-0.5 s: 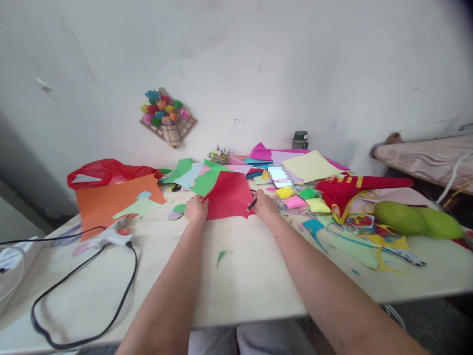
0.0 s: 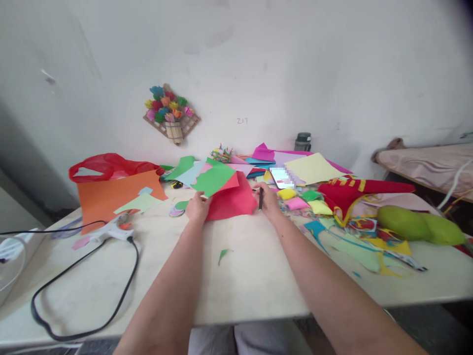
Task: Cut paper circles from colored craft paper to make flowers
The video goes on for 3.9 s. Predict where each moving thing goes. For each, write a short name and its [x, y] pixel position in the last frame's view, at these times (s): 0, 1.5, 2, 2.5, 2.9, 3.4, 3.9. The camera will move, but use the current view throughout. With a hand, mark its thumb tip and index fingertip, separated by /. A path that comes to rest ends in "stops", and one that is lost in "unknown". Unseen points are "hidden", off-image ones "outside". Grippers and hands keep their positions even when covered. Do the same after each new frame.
red paper sheet: [233, 198] [233, 185] [228, 188] [211, 161] [200, 172] [198, 180] [198, 180]
black pen: [261, 198] [272, 192] [249, 185] [230, 179] [218, 175] [219, 181] [222, 188]
green paper sheet: [214, 178] [210, 189] stops
left hand: [212, 197]/[205, 195] [210, 185]/[217, 190] [196, 186]/[202, 196] [167, 195]/[168, 197] [187, 205]/[172, 207] [187, 207]/[180, 205] [192, 204]/[185, 202]

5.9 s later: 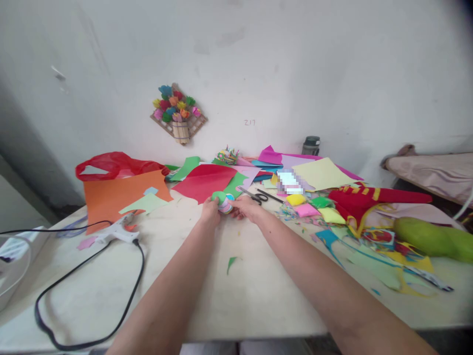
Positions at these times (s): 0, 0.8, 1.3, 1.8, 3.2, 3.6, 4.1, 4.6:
stack of colored paper circles: [223, 202] [223, 206] [221, 205] [219, 203] [215, 203] [217, 203] [213, 202] [221, 205]
green paper circle: hidden hidden hidden hidden hidden hidden [234, 203] [230, 219]
right hand: [225, 200]/[229, 206] [230, 201]/[236, 208] [229, 198]/[232, 207] [229, 198]/[233, 205] [238, 202]/[234, 197] [231, 203]/[232, 208] [239, 198]/[237, 204] unknown

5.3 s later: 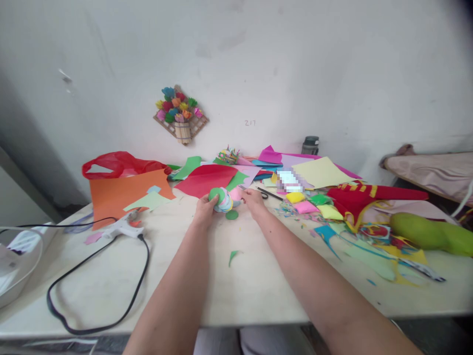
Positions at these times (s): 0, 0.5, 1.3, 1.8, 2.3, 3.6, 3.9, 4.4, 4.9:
pink paper circle: [236, 193] [240, 214] stops
pink paper circle: hidden hidden [238, 200] [244, 199] [248, 205] hidden hidden hidden hidden
right hand: [237, 189]/[241, 198] [240, 201]/[244, 206] [234, 192]/[239, 199] [246, 195]/[250, 199] [248, 198]/[252, 205] [235, 199]/[232, 196] [234, 200]/[231, 198] [233, 199]/[231, 199] [232, 196]/[230, 201]

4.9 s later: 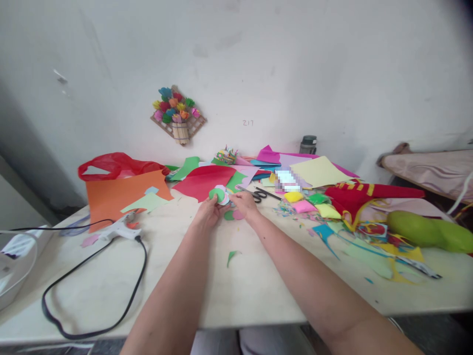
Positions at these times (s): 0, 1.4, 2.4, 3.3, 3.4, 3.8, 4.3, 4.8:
pale blue paper circle: [227, 198] [241, 189] [224, 211] [224, 211] [224, 211] [224, 211] [224, 211] hidden
yellow paper circle: hidden hidden hidden hidden hidden [230, 191] [232, 200] [228, 212]
left hand: [218, 194]/[221, 193] [210, 193]/[210, 191] [209, 192]/[210, 191] [218, 193]/[220, 192] [218, 193]/[221, 192] [218, 192]/[220, 193] stops
right hand: [230, 197]/[228, 201] [247, 187]/[245, 191] [230, 198]/[232, 202] [232, 197]/[233, 194] [232, 197]/[233, 196] [236, 191]/[236, 195] [236, 199]/[236, 203] [234, 197]/[232, 196]

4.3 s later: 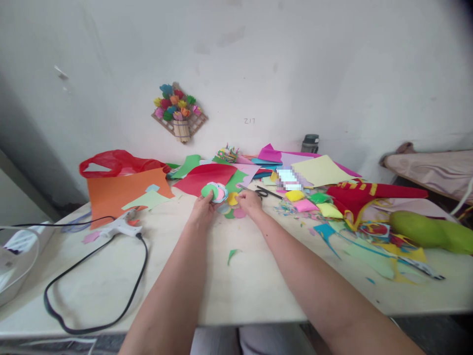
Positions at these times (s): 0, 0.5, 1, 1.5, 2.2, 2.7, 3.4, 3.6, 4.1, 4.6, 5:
yellow paper circle: [233, 198] [228, 210] stops
blue paper circle: hidden hidden hidden hidden hidden hidden [240, 196] [236, 208] stops

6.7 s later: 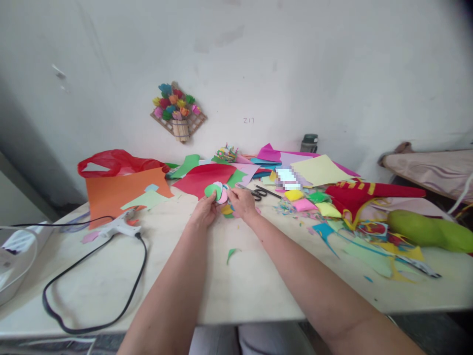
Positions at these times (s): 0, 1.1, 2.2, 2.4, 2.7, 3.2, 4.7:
blue paper circle: [225, 188] hidden [235, 187] [233, 186] [232, 189] [242, 191] [236, 210]
right hand: [227, 192]/[227, 198] [231, 193]/[231, 196] [240, 184]/[240, 191] [238, 184]/[239, 194] [236, 186]/[237, 198] [246, 188]/[245, 192] [235, 191]/[234, 194]

